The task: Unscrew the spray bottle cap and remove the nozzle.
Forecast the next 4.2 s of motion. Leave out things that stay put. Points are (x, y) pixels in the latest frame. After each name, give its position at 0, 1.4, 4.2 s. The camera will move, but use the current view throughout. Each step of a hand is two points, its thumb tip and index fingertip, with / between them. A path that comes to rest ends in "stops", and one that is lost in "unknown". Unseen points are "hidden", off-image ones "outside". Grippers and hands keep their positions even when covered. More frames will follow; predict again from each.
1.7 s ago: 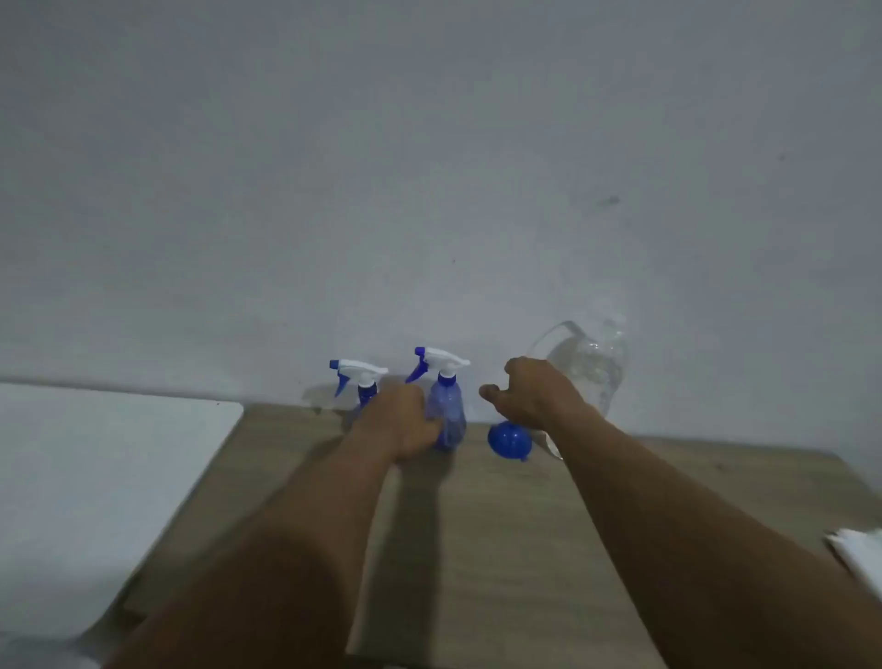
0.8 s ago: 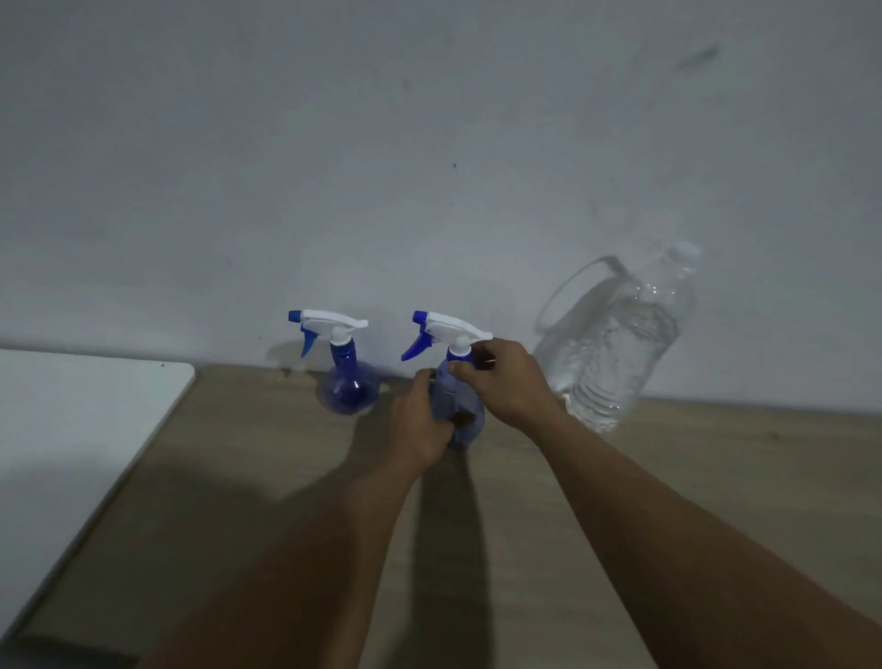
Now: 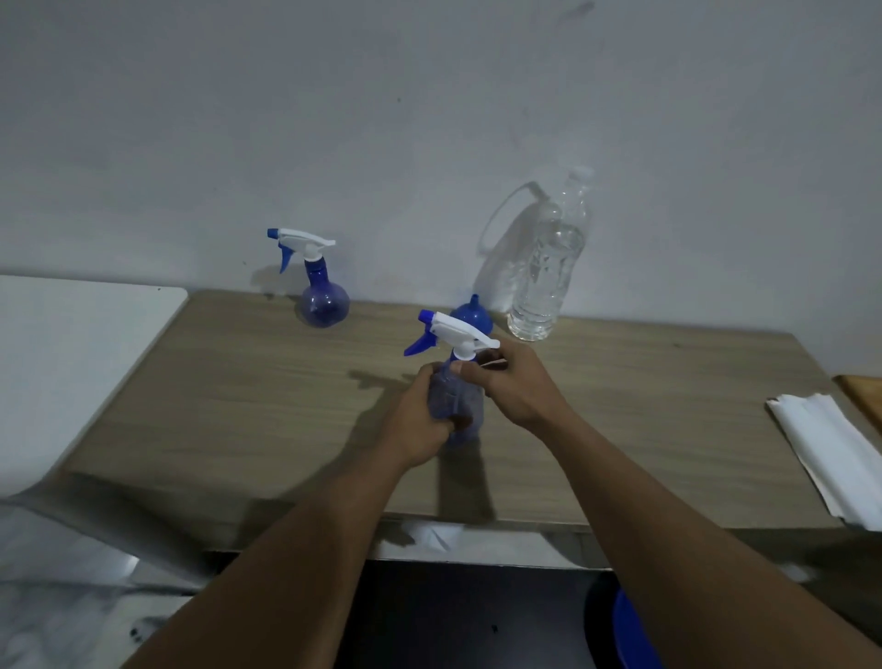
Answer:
white and blue spray nozzle with tube: (456, 335) (456, 334) (469, 348)
left hand: (459, 424)/(452, 375) (462, 396)/(451, 379) (458, 406)/(457, 388)
right hand: (454, 367)/(459, 359) (459, 364)/(460, 360) (468, 379)/(471, 351)

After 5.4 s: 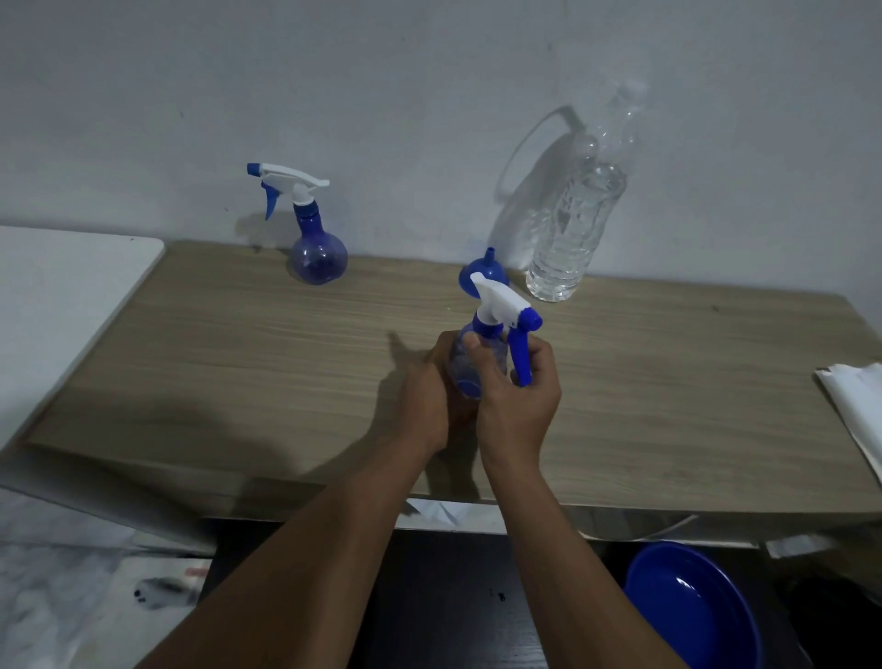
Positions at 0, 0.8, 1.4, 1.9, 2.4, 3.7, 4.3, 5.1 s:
translucent blue tapered spray bottle body: (473, 364) (474, 361) (471, 361) (469, 361) (470, 362) (474, 366) (469, 360) (448, 347)
white and blue spray nozzle with tube: (503, 305) (504, 297) (514, 294) (504, 283) (481, 282) (485, 299) (495, 218) (579, 213)
right hand: (474, 338)/(500, 337) (482, 341)/(510, 352) (471, 323)/(504, 319) (480, 313)/(500, 307) (480, 313)/(501, 298) (482, 323)/(480, 295) (495, 254)/(508, 226) (576, 246)/(573, 257)

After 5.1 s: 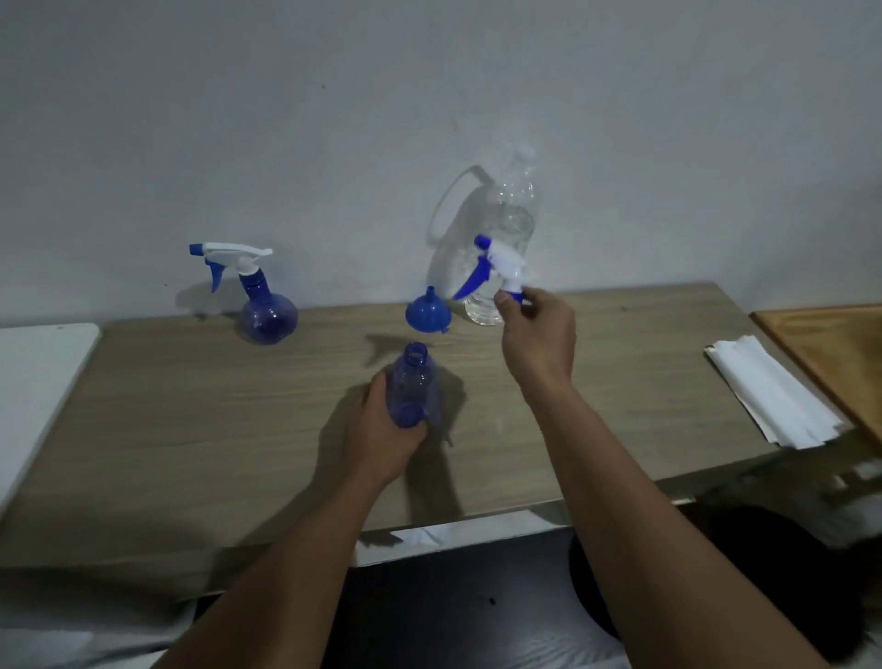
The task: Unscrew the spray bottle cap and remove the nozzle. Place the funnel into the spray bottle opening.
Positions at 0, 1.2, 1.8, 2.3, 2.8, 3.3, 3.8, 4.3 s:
white and blue spray nozzle with tube: (502, 263) (475, 376) stops
blue plastic funnel: (429, 312) (429, 312) (422, 311) (428, 324) (425, 323) (436, 294) (417, 300) (417, 314)
left hand: (435, 424)/(408, 372) (432, 412)/(392, 366) (424, 407)/(392, 364) (425, 405)/(393, 361) (426, 403)/(393, 364) (425, 413)/(387, 368) (426, 420)/(386, 373) (417, 430)/(382, 383)
right hand: (503, 291)/(503, 299) (486, 369)/(501, 379) (443, 317)/(425, 283) (441, 327)/(431, 309) (421, 338)/(423, 304) (430, 300)/(449, 256) (415, 334)/(444, 302) (409, 349)/(441, 290)

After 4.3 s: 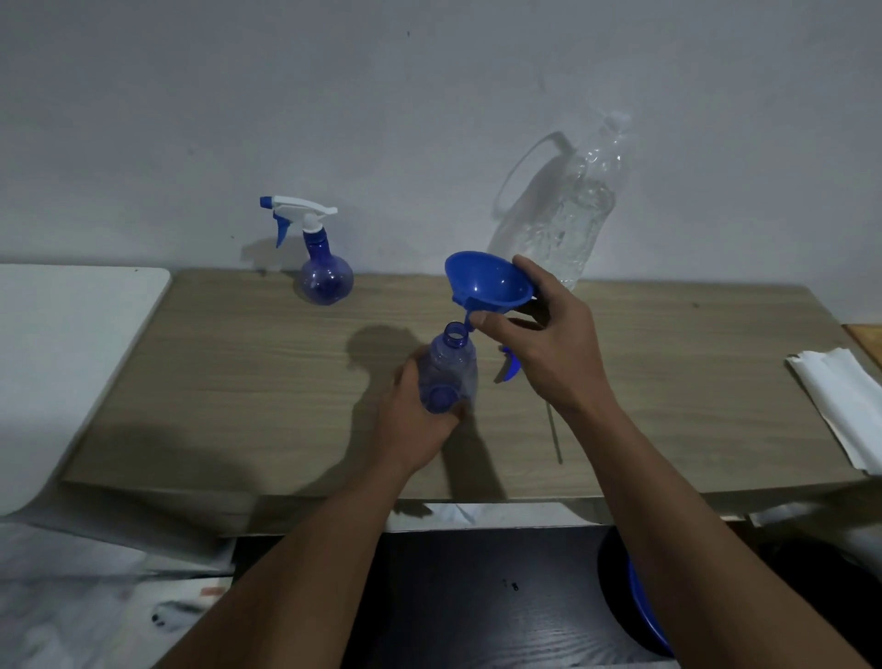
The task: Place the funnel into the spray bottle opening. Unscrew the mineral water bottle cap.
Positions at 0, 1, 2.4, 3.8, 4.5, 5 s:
blue plastic funnel: (488, 283) (463, 306) stops
large clear mineral water bottle: (579, 214) (579, 214) (579, 214) (589, 207) (642, 249) (652, 271)
small white bottle cap: (619, 121) (619, 121) (619, 121) (622, 121) (688, 159) (742, 168)
left hand: (467, 405)/(435, 354) (472, 401)/(438, 343) (469, 401)/(439, 351) (611, 240)/(552, 209) (653, 285)/(608, 239) (668, 308)/(625, 257)
right hand: (474, 319)/(513, 260) (447, 343)/(486, 279) (445, 352)/(497, 273) (591, 177)/(624, 135) (661, 175)/(672, 176) (701, 166)/(694, 183)

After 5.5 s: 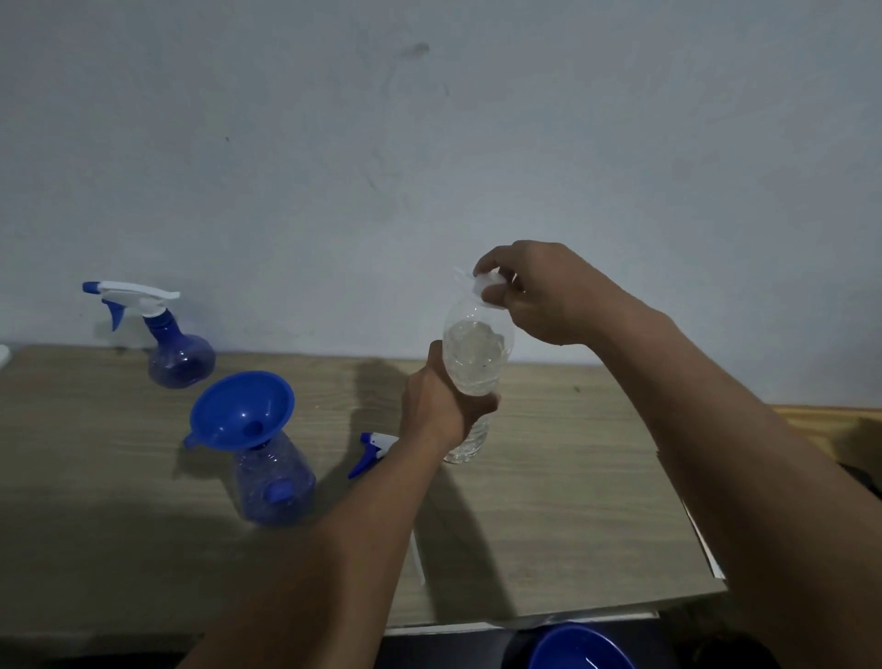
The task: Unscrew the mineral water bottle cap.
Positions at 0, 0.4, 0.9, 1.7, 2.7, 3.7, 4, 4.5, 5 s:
large clear mineral water bottle: (475, 367) (479, 367) (478, 365) (478, 365) (477, 372) (478, 366) (476, 366) (469, 382) (359, 422)
small white bottle cap: (491, 281) (493, 280) (494, 270) (502, 276) (507, 490) (501, 490) (499, 490) (499, 490) hidden
left hand: (499, 393)/(459, 354) (498, 393)/(457, 349) (500, 393)/(461, 347) (506, 393)/(456, 348) (505, 402)/(458, 350) (494, 377)/(456, 341) (459, 358)/(445, 339) (343, 489)/(331, 513) (244, 441)/(143, 388)
right hand: (488, 287)/(481, 281) (474, 282)/(488, 275) (476, 267)/(504, 280) (490, 277)/(504, 290) (505, 493)/(500, 486) (439, 393)/(483, 349) (438, 383)/(483, 349) (439, 400)/(492, 348) (380, 426)/(454, 302)

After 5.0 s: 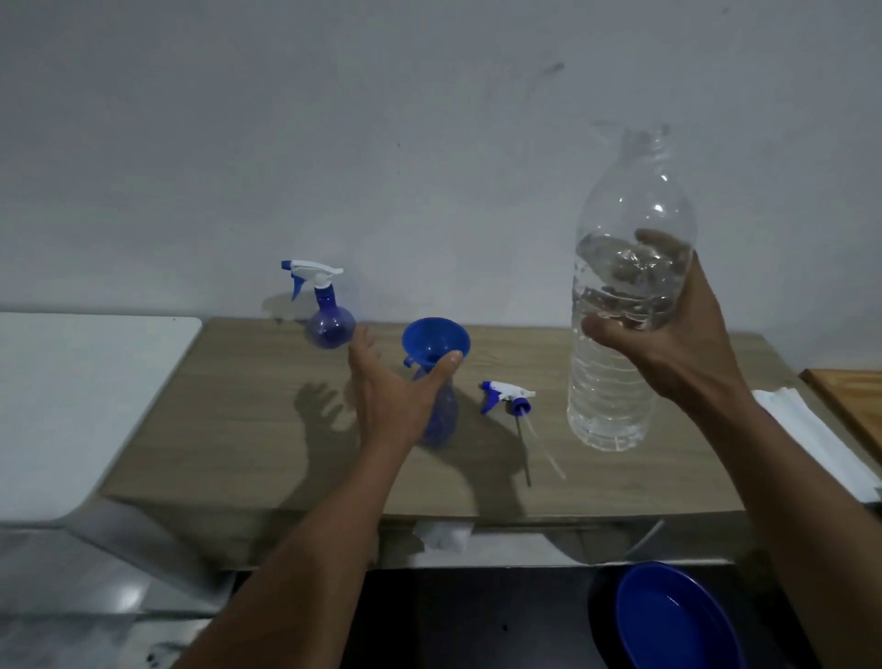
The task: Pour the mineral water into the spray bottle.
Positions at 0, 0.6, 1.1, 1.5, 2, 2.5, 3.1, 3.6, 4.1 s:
large clear mineral water bottle: (628, 292) (555, 395) (555, 413) (556, 417) (569, 422) (570, 421) (562, 410) (548, 358) (594, 284)
left hand: (457, 356)/(373, 325) (464, 360)/(418, 316) (452, 365)/(409, 311) (451, 360)/(414, 314) (453, 358)/(420, 315) (454, 355)/(420, 313) (450, 359)/(424, 319) (450, 355)/(417, 310) (454, 353)/(419, 311)
right hand: (583, 328)/(634, 243) (530, 414)/(533, 343) (529, 423)/(513, 358) (528, 425)/(505, 357) (535, 427)/(511, 371) (541, 424)/(513, 380) (535, 418)/(509, 366) (527, 385)/(543, 318) (562, 308)/(611, 258)

